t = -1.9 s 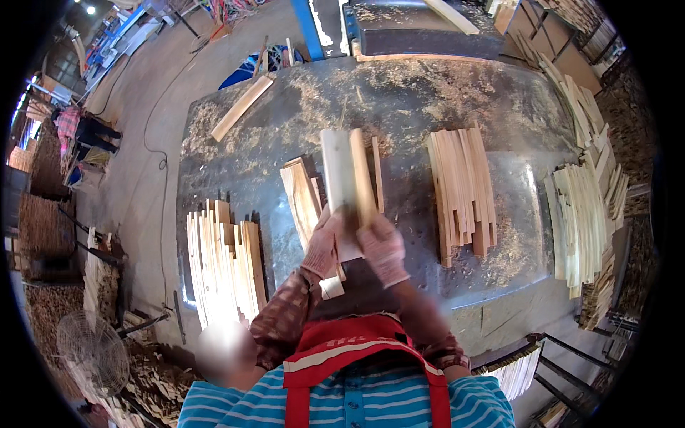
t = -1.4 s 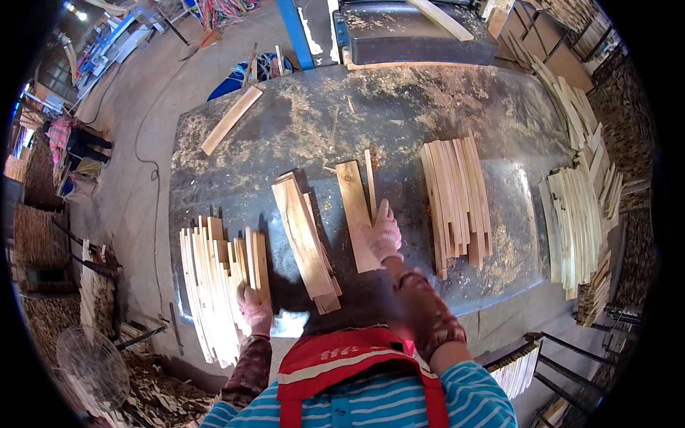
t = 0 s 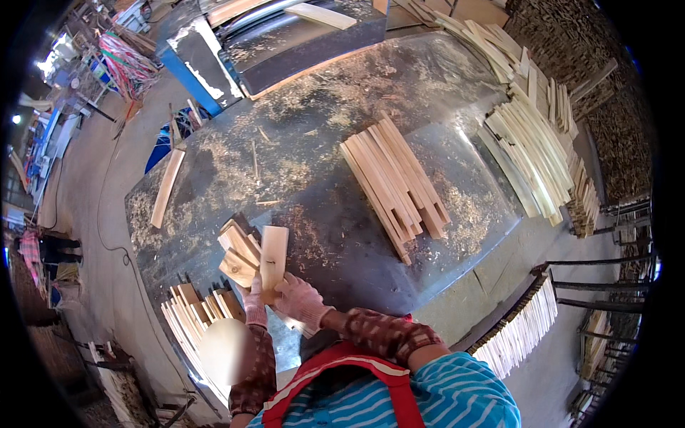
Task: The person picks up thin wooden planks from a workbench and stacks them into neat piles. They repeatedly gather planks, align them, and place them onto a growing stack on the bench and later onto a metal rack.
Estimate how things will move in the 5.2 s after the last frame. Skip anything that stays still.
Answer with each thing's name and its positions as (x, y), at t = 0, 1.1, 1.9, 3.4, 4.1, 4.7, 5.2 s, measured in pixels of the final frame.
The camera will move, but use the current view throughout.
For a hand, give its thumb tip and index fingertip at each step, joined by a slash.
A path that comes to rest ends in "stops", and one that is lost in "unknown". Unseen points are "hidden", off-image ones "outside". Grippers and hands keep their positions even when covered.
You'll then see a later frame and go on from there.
stack of reddish wooden planks: (394, 187) (394, 188) (406, 179) stops
wide smooth wooden plank: hidden hidden (345, 215) (345, 234) (283, 244) (259, 323) (250, 323)
tan wooden plank: hidden hidden hidden hidden (324, 227) (336, 202) (321, 199)
left hand: (256, 276)/(246, 274) (306, 265)/(289, 250) (336, 260)/(330, 253) (321, 246)/(309, 235) (294, 270)/(293, 260) (267, 346)/(249, 342) (261, 343)/(237, 337)
right hand: (282, 302)/(280, 283) (380, 231)/(395, 214) (375, 228)/(370, 221) (356, 244)/(349, 241) (304, 294)/(305, 264) (346, 244)/(361, 218) (342, 235)/(357, 206)

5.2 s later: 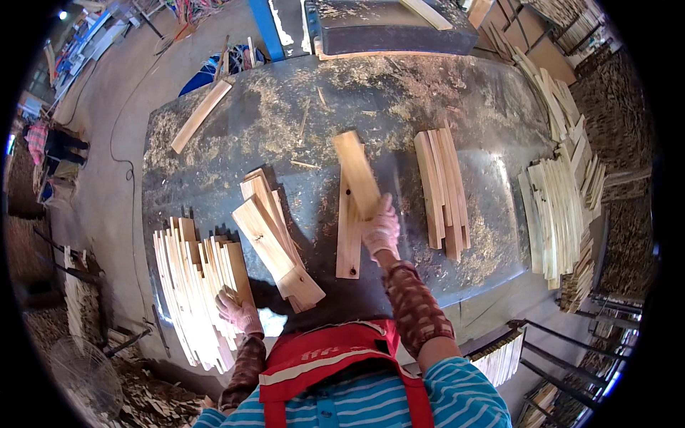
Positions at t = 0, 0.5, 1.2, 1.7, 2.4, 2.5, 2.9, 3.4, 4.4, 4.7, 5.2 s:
small bundle of knotty wooden planks: (275, 241) (277, 237) (294, 234) (310, 233) (312, 225) stops
stack of reddish wooden planks: (442, 190) (442, 190) (442, 190) (442, 190) (449, 187) (445, 184) (438, 185) (443, 189) (453, 182) stops
tan wooden plank: (359, 180) (346, 189) (341, 209) (329, 216) (334, 212) stops
pair of wide wooden planks: hidden hidden hidden hidden hidden hidden (397, 182) (403, 186) (398, 192) (380, 202) (374, 205)
short yellowish wooden plank: hidden hidden hidden hidden hidden hidden hidden (427, 180) (427, 180) (423, 173) (413, 176)
left hand: (242, 304)/(220, 291) (272, 257)/(256, 246) (320, 247)/(276, 228) (281, 238)/(280, 235) (287, 241)/(276, 231) (283, 242)/(273, 232) (271, 242)/(261, 231) (373, 247)/(364, 230) (387, 225)/(378, 220) (388, 228)/(383, 227) (382, 230)/(378, 229)
right hand: (362, 222)/(386, 198) (341, 234)/(367, 207) (339, 242)/(350, 206) (331, 247)/(339, 226) (417, 229)/(440, 211) (405, 236)/(423, 214) (395, 228)/(416, 208) (401, 236)/(417, 216) (418, 228)/(410, 221) (409, 208)/(427, 189) (401, 217)/(416, 192)

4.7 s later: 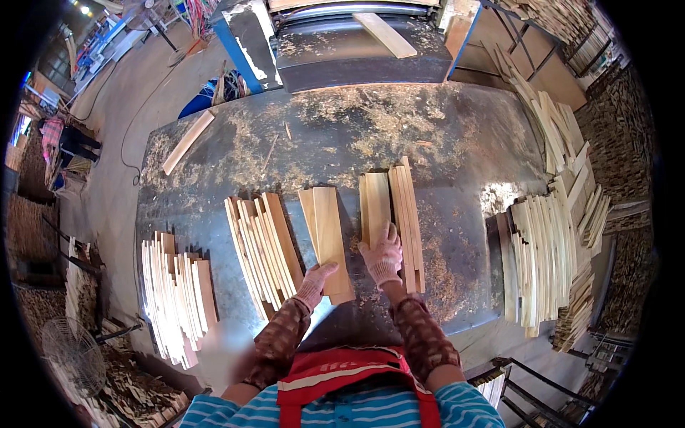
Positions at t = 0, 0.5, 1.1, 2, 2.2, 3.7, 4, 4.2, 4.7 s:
small bundle of knotty wooden planks: (263, 250) (263, 250) (263, 250) (263, 250) (263, 250) (272, 257) (286, 247) (294, 243) (308, 243)
pair of wide wooden planks: (326, 241) (319, 244) (237, 263) (233, 259) (233, 259) hidden hidden hidden hidden
short yellowish wooden plank: (376, 214) (358, 218) (363, 214) (233, 285) (223, 304) hidden hidden hidden hidden
left hand: (335, 265)/(335, 264) (328, 267)/(329, 265) (253, 296)/(246, 283) (222, 323)/(199, 313) (220, 318)/(197, 309) (246, 256)/(245, 260) (270, 247)/(262, 249) (277, 245)/(263, 244) (340, 261)/(334, 243)
right hand: (361, 248)/(384, 229) (346, 257)/(366, 233) (352, 244)/(371, 219) (251, 307)/(249, 290) (234, 329)/(237, 316) (385, 262)/(405, 242) (403, 251)/(424, 238) (380, 256)/(405, 236) (380, 268)/(397, 249)

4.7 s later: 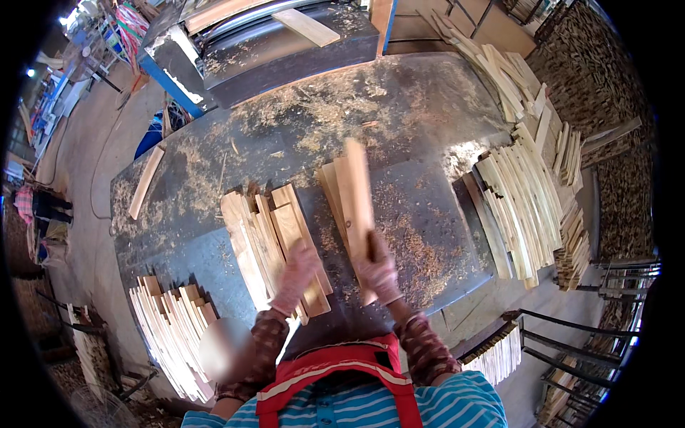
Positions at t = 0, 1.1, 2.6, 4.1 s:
wooden plank with a dark knot: (359, 214) (273, 255) (243, 257) (250, 272)
left hand: (313, 260)/(303, 244) (262, 263)/(281, 261) (254, 276)/(243, 270) (223, 333)/(203, 322)
right hand: (355, 258)/(369, 235) (321, 279)/(338, 247) (357, 258)/(375, 232) (308, 297)/(316, 272)

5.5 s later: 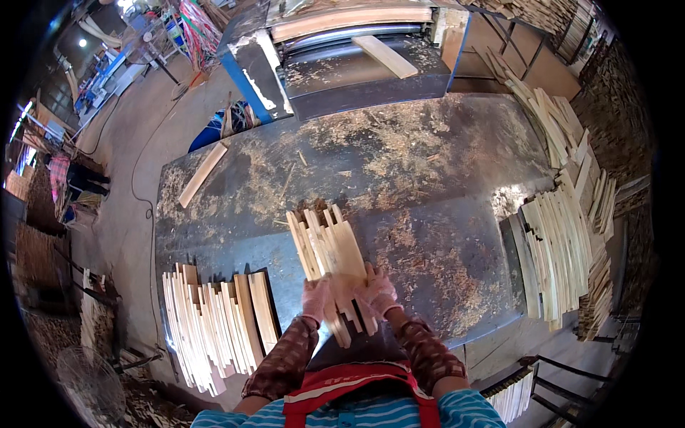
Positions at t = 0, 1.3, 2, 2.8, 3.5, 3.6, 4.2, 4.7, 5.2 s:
small bundle of knotty wooden planks: (334, 270) (460, 354) outside outside outside outside outside hidden hidden
left hand: (319, 276)/(318, 276) (431, 336)/(440, 335) outside outside outside outside outside outside (270, 417)/(275, 418)
right hand: (348, 287)/(365, 264) (401, 404)/(447, 401) outside outside outside outside (388, 410)/(395, 408) (305, 368)/(308, 369) (292, 325)/(288, 325)

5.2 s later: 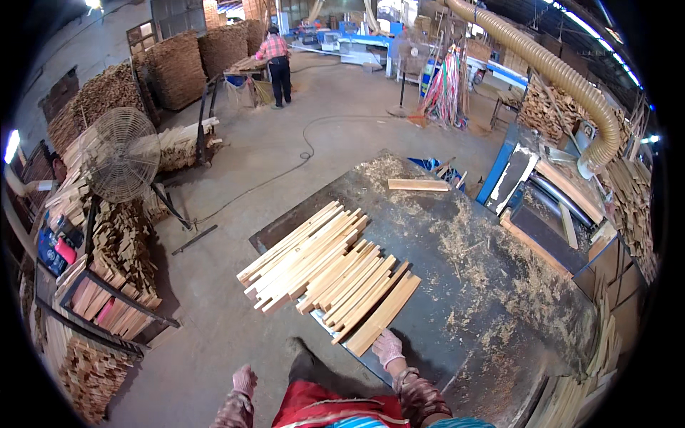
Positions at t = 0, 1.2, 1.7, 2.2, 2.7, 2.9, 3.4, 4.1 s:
large bundle of pale wooden planks: (326, 273) (328, 257) (289, 238) (157, 252) (71, 318) (63, 346) hidden (49, 319)
left hand: (249, 365)/(252, 370) (307, 233)/(313, 247) (262, 232)/(275, 239) (135, 278)/(145, 271) (84, 376)/(87, 370) unknown
right hand: (388, 330)/(379, 328) (379, 275)/(390, 278) (359, 235)/(371, 230) (231, 218)/(241, 205) (87, 274)/(89, 270) (73, 306)/(70, 299) (50, 335)/(50, 328) (55, 303)/(61, 300)

